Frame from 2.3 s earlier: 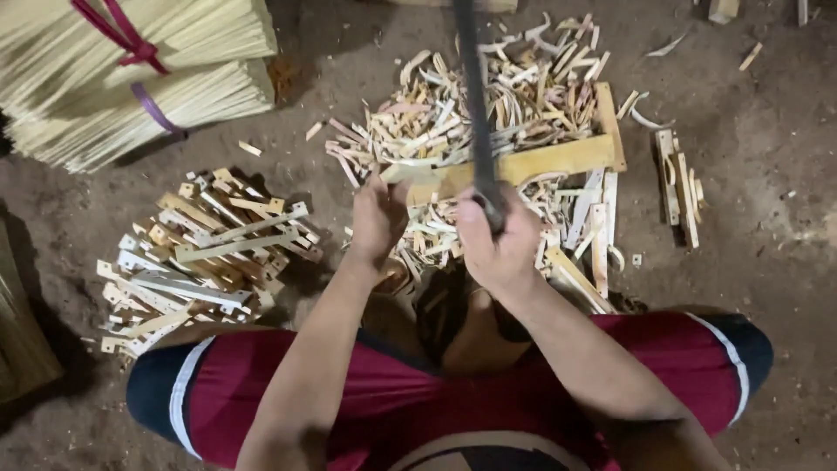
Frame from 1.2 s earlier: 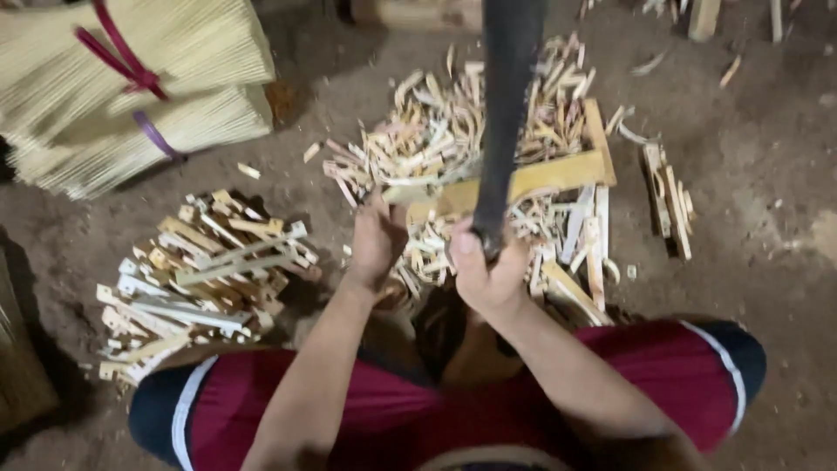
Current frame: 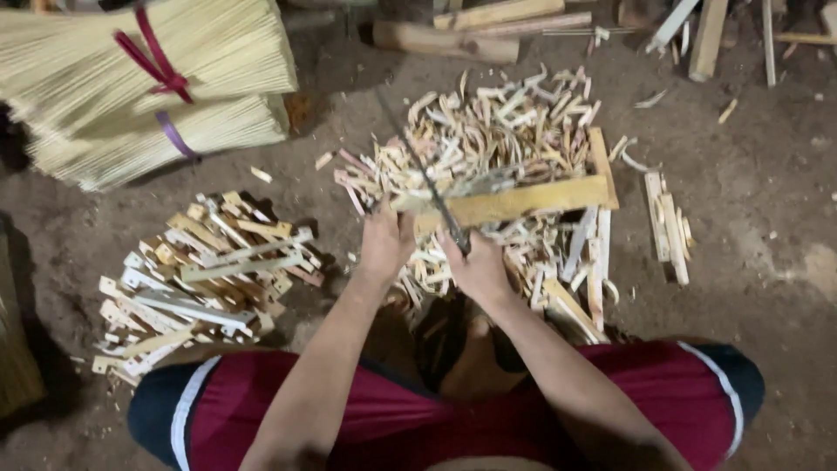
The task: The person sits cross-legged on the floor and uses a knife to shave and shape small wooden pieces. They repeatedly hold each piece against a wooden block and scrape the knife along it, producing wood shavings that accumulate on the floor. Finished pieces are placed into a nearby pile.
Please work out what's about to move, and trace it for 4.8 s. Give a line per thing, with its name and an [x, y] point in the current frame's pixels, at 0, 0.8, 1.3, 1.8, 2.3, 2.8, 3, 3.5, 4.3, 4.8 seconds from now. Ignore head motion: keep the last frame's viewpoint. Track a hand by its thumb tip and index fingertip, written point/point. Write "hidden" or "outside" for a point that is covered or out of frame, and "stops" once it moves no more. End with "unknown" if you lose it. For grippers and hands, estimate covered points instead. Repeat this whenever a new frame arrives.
long dark-bladed knife: [424, 174] [418, 191] [415, 193] [424, 192] [428, 202] [470, 170] [448, 157] [450, 198] [448, 153] [443, 191]
pale greenish wooden piece: [411, 204] [406, 198] [401, 203] [406, 205] [413, 207] [461, 267] [467, 275] [405, 205] [414, 208] [414, 204]
left hand: [415, 216]/[395, 195] [417, 206]/[396, 190] [412, 213]/[390, 200] [412, 214]/[388, 199] [422, 218]/[395, 198] [455, 277]/[465, 253] [439, 221]/[423, 224] [415, 212]/[405, 214] [409, 225]/[402, 224] [411, 217]/[402, 222]
right hand: [435, 239]/[457, 262] [438, 245]/[450, 251] [433, 246]/[445, 251] [433, 258]/[449, 269] [433, 248]/[450, 255] [460, 231]/[451, 245] [447, 242]/[457, 242] [446, 238]/[458, 263] [450, 245]/[459, 252] [437, 240]/[448, 249]

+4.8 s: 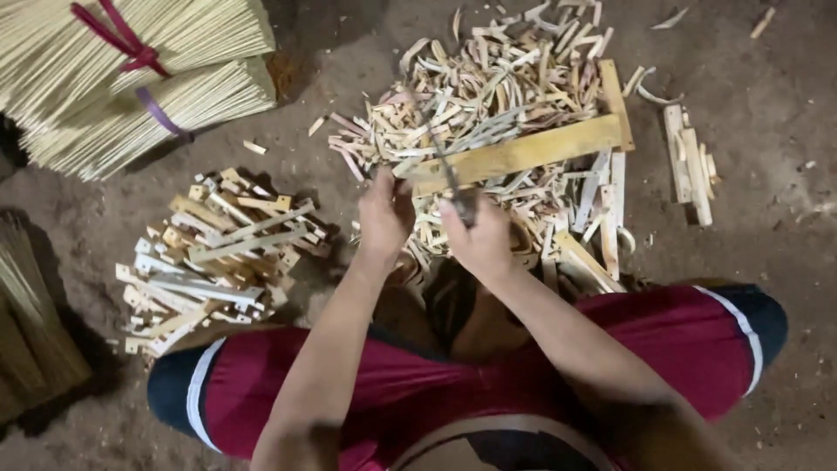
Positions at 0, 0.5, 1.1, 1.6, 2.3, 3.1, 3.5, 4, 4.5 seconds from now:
long dark-bladed knife: [441, 154] [408, 153] [447, 108] [427, 172] [442, 116] [408, 130] [411, 141] [412, 143] [422, 119]

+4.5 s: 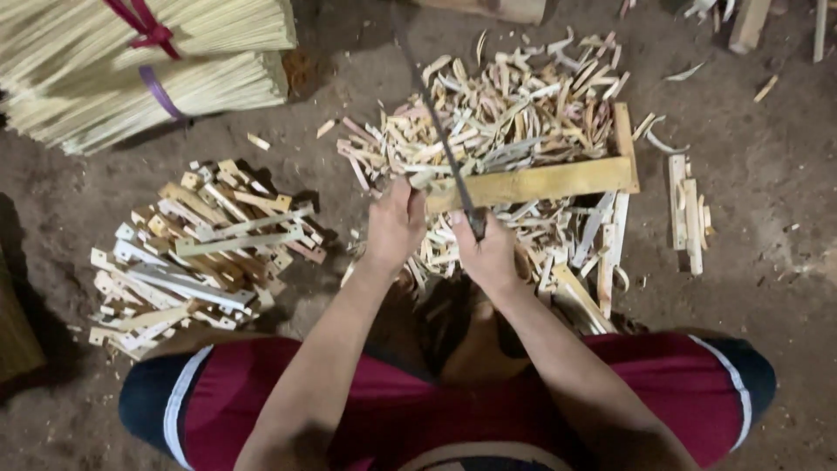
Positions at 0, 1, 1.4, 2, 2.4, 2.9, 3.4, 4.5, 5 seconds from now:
long dark-bladed knife: [442, 137] [426, 164] [443, 176] [226, 221] [375, 195] [689, 157] [667, 139] [427, 160] [423, 150]
pale greenish wooden piece: [426, 182] [418, 182] [414, 180] [258, 266] [177, 241] [242, 241] stops
orange-tan wooden piece: [626, 147] [626, 147] [626, 147] [626, 147] [626, 147] [626, 147] [626, 152] [378, 173] [392, 177]
left hand: [419, 196]/[413, 201] [419, 196]/[414, 199] [414, 195]/[416, 190] [214, 271]/[192, 266] [277, 217]/[257, 199] [619, 240]/[617, 206] [603, 233]/[595, 204] [358, 167]/[356, 159] [391, 179]/[384, 174]
right hand: [457, 219]/[468, 241] [435, 227]/[453, 242] [441, 228]/[455, 247] [260, 294]/[281, 302] [357, 254]/[370, 259] [630, 209]/[634, 212] [620, 197]/[624, 200] [449, 243]/[462, 248] [437, 235]/[451, 237]

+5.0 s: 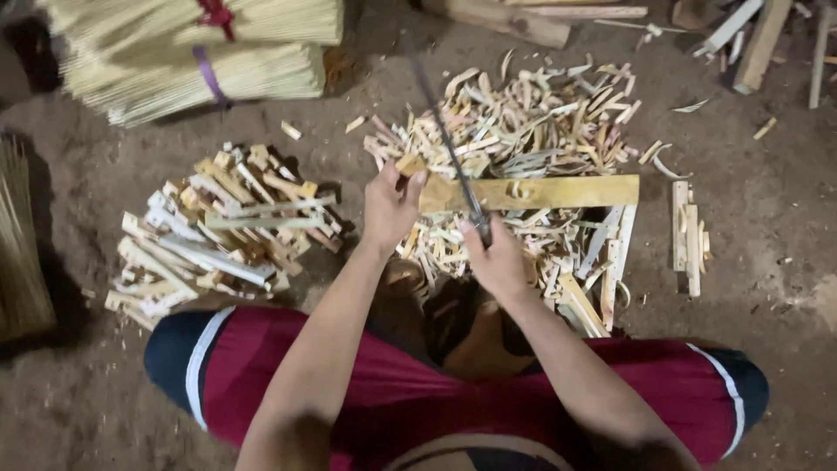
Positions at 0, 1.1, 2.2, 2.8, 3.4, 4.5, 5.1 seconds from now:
long dark-bladed knife: [451, 150] [445, 198] [439, 172] [430, 155] [499, 127] [489, 131] [487, 128]
orange-tan wooden piece: [418, 174] [421, 197] [423, 192] [423, 190] [429, 189] [431, 186] [430, 175]
left hand: [421, 173]/[414, 169] [424, 212]/[409, 192] [423, 210]/[409, 185] [430, 201]/[409, 179] [427, 204]/[419, 182] [428, 204]/[414, 175] [431, 199]/[409, 173]
right hand: [457, 230]/[469, 235] [449, 245]/[465, 254] [452, 242]/[460, 258] [439, 234]/[457, 253] [468, 219]/[473, 224] [469, 226]/[477, 238] [466, 214]/[478, 233]

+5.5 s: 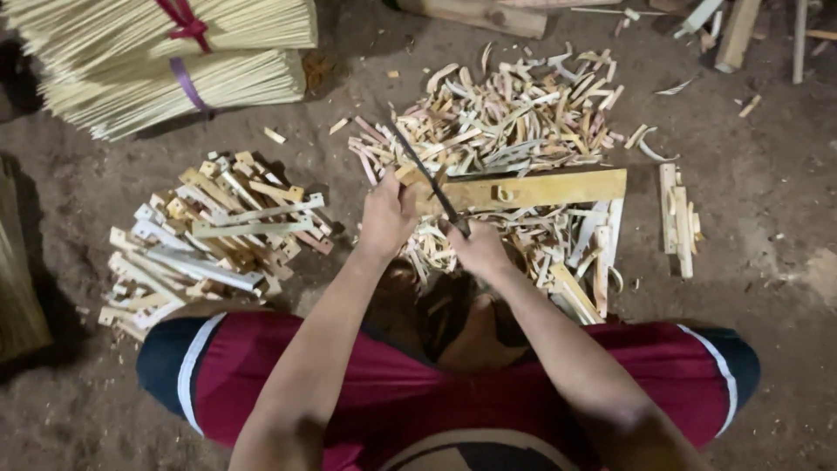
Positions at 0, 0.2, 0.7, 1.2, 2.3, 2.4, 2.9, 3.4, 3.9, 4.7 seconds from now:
long dark-bladed knife: [426, 175] [450, 131] [466, 163] [457, 157] [452, 157] [458, 167] [456, 173] [439, 142] [464, 169] [462, 163]
orange-tan wooden piece: [416, 181] [417, 180] [440, 181] [443, 176] [439, 181] [440, 180] [441, 182] [441, 182] [447, 188] [448, 189]
left hand: [416, 190]/[403, 175] [416, 195]/[398, 169] [457, 193]/[447, 178] [458, 182]/[439, 163] [442, 190]/[426, 174] [439, 191]/[425, 175] [443, 196]/[426, 178] [449, 191]/[432, 175] [446, 198]/[434, 183] [447, 199]/[438, 191]
right hand: [443, 237]/[454, 256] [449, 219]/[466, 243] [473, 224]/[487, 247] [463, 222]/[475, 248] [465, 228]/[472, 247] [471, 228]/[480, 245] [465, 226]/[477, 244] [461, 219]/[481, 222] [473, 224]/[481, 248] [478, 224]/[484, 251]

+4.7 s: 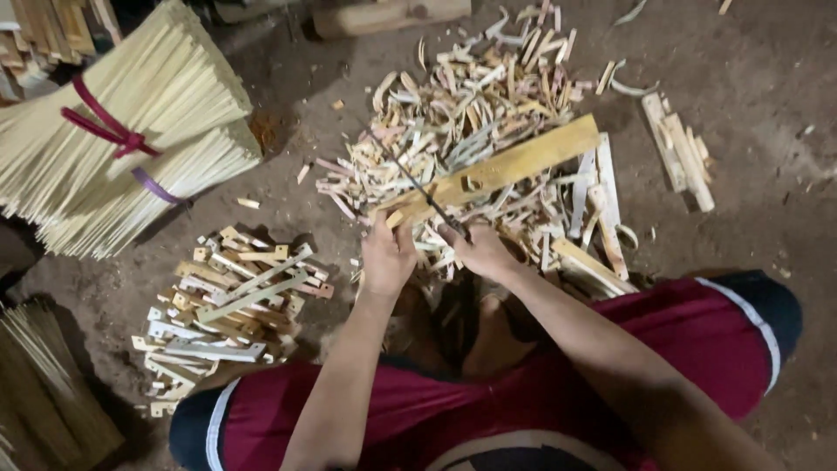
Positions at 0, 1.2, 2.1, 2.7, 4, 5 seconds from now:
long dark-bladed knife: [412, 183] [414, 185] [384, 180] [416, 196] [429, 197] [389, 186]
orange-tan wooden piece: [408, 212] [407, 213] [407, 212] [408, 218] [378, 214] [380, 220]
left hand: [409, 222]/[399, 217] [402, 225]/[384, 216] [402, 222]/[386, 212] [401, 230]/[388, 220] [386, 220]/[372, 216] [378, 233]/[370, 224]
right hand: [446, 238]/[463, 260] [441, 240]/[457, 260] [433, 243]/[457, 253] [444, 248]/[457, 266] [427, 240]/[454, 251] [427, 237]/[437, 263]

